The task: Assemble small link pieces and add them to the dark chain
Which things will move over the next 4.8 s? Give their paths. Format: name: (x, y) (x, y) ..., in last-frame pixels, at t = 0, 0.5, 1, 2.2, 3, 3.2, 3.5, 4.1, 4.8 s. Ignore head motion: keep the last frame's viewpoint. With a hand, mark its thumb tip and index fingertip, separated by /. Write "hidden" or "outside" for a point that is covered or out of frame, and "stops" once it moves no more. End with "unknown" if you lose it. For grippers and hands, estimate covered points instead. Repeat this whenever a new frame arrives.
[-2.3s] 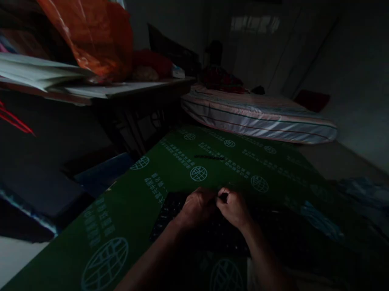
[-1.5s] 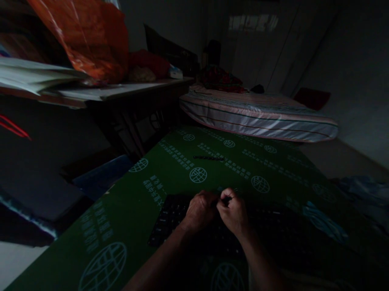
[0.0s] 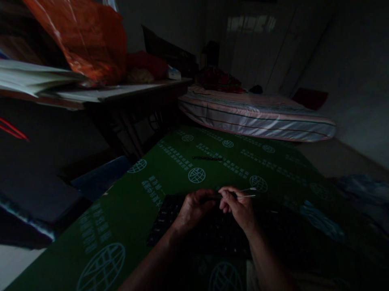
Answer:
wire keycap puller with black handle: (233, 195) (230, 196) (226, 202) (223, 204) (234, 165) (232, 161) (229, 159) stops
small black keycap: (217, 196) (215, 196) (214, 197) (212, 198) (228, 165) (226, 162) (223, 160) stops
right hand: (223, 192)/(218, 193) (223, 192)/(218, 194) (219, 201)/(213, 197) (214, 205)/(210, 203) (228, 168)/(227, 166) (226, 164)/(225, 163) (225, 163)/(223, 161) stops

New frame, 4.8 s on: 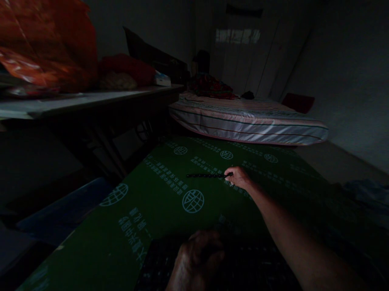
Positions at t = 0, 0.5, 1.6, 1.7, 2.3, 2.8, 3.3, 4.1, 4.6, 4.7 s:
wire keycap puller with black handle: (231, 174) (231, 174) (249, 178) (255, 184) (256, 235) (251, 239) (241, 242) (240, 239) (236, 236) (235, 237)
left hand: (220, 253)/(222, 248) (220, 253)/(223, 249) (215, 244)/(220, 241) (215, 242)/(218, 238) (212, 237)/(208, 224) (213, 239)/(211, 226) (217, 242)/(215, 231) (228, 257)/(232, 256) (227, 250)/(228, 253) (225, 250)/(228, 255)
right hand: (226, 179)/(224, 177) (227, 179)/(224, 176) (239, 175)/(238, 174) (245, 181)/(243, 179) (240, 238)/(240, 238) (236, 240)/(237, 246) (227, 244)/(230, 254) (227, 242)/(231, 249) (229, 237)/(227, 243) (228, 238)/(227, 244)

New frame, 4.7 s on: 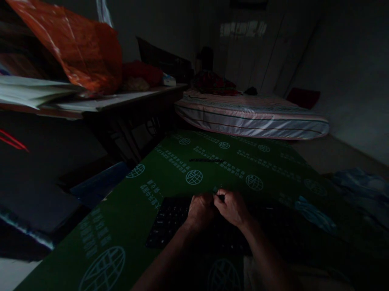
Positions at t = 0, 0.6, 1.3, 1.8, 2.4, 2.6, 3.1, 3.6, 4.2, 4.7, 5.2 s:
wire keycap puller with black handle: (221, 197) (226, 196) (231, 194) (232, 190) (223, 199) (224, 199) (236, 173) (230, 161) stops
small black keycap: hidden hidden (218, 196) (214, 194) (211, 195) (211, 195) (227, 172) (224, 162) stops
left hand: (214, 206)/(216, 209) (215, 204)/(216, 207) (216, 204)/(221, 199) (215, 197)/(212, 197) (214, 199)/(212, 197) (214, 199)/(212, 198) (215, 203)/(218, 200) (213, 204)/(216, 200) stops
right hand: (216, 196)/(215, 202) (219, 194)/(219, 202) (220, 191)/(220, 200) (227, 185)/(220, 181) (215, 200)/(210, 195) (216, 201)/(210, 197) (229, 176)/(227, 173) (227, 164)/(224, 163) stops

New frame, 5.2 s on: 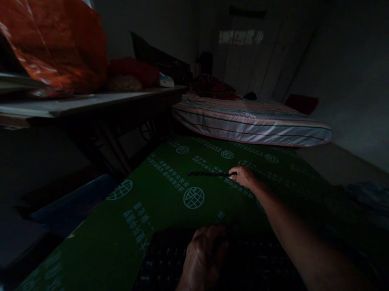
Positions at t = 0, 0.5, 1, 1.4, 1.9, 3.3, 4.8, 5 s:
wire keycap puller with black handle: (235, 173) (234, 172) (235, 173) (234, 173) (234, 173) (263, 225) (252, 233) (257, 230)
small black keycap: (228, 175) (228, 174) (228, 174) (228, 174) (228, 175) (236, 177) stops
left hand: (222, 244)/(227, 238) (221, 243)/(226, 236) (222, 243)/(228, 235) (222, 243)/(227, 236) (222, 244)/(227, 237) (223, 236)/(229, 235) (225, 239)/(229, 233) (226, 238)/(230, 234)
right hand: (230, 178)/(228, 174) (230, 178)/(229, 174) (230, 177)/(228, 174) (230, 177)/(228, 174) (230, 177)/(228, 174) (250, 230)/(251, 228) (241, 237)/(242, 242) (244, 236)/(243, 239)

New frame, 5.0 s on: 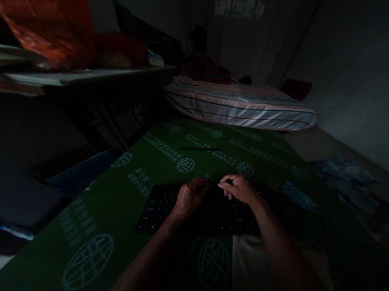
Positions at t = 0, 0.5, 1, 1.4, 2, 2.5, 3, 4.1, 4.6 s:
wire keycap puller with black handle: (229, 182) (226, 182) (227, 181) (228, 181) (231, 179) (237, 176) (232, 181) (226, 186) (229, 153)
small black keycap: hidden hidden hidden hidden hidden (217, 183) (217, 181) (215, 183) (223, 153)
left hand: (206, 188)/(209, 186) (212, 193)/(215, 190) (216, 192)/(217, 193) (216, 192)/(218, 193) (216, 191)/(218, 191) (213, 185)/(215, 184) (214, 183)/(213, 183) (216, 185)/(214, 186) (213, 186)/(216, 188)
right hand: (218, 185)/(219, 189) (216, 184)/(218, 187) (219, 183)/(219, 185) (221, 183)/(220, 183) (222, 181)/(222, 182) (226, 173)/(224, 176) (222, 179)/(217, 177) (216, 188)/(213, 188) (223, 155)/(222, 153)

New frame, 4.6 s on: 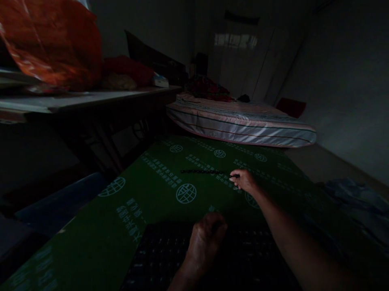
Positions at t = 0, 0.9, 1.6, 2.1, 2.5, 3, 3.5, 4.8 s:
wire keycap puller with black handle: (237, 176) (231, 171) (231, 171) (231, 171) (231, 171) (231, 171) (239, 171) (263, 205)
left hand: (223, 227)/(227, 228) (224, 230)/(228, 229) (223, 230)/(228, 229) (223, 229)/(228, 227) (223, 230)/(228, 229) (222, 229)/(228, 229) (223, 229)/(228, 229) (222, 219)/(222, 217)
right hand: (230, 179)/(229, 177) (225, 176)/(225, 173) (225, 176)/(224, 173) (225, 176)/(224, 173) (226, 176)/(225, 173) (225, 176)/(225, 173) (231, 170)/(231, 170) (250, 204)/(248, 208)

